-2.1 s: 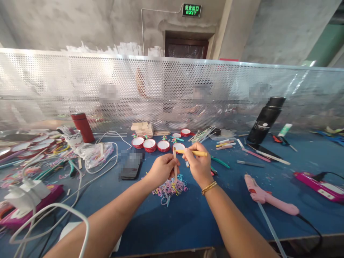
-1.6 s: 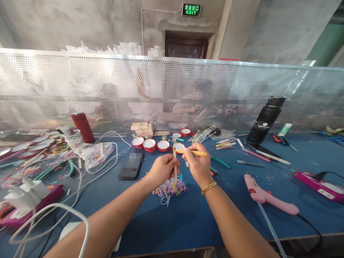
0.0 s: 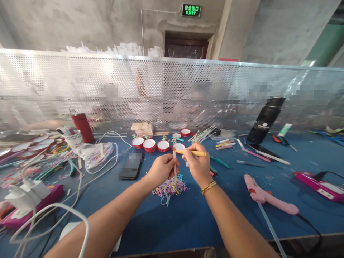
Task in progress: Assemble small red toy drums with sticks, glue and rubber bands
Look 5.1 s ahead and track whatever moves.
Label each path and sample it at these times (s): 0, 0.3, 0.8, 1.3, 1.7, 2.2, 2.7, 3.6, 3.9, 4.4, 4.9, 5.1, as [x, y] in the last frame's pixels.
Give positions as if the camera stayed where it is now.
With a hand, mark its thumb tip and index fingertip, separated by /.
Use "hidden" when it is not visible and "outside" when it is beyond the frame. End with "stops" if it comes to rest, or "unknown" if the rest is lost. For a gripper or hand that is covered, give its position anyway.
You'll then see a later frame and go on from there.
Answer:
right hand: [184, 148]/[188, 155] [186, 148]/[189, 154] [187, 148]/[190, 155] [186, 148]/[189, 155] [185, 149]/[188, 155] [185, 148]/[189, 155] [185, 148]/[188, 155] [187, 148]/[190, 154] [187, 147]/[186, 148] [187, 147]/[186, 149] [187, 147]/[189, 151] [188, 146]/[189, 150]

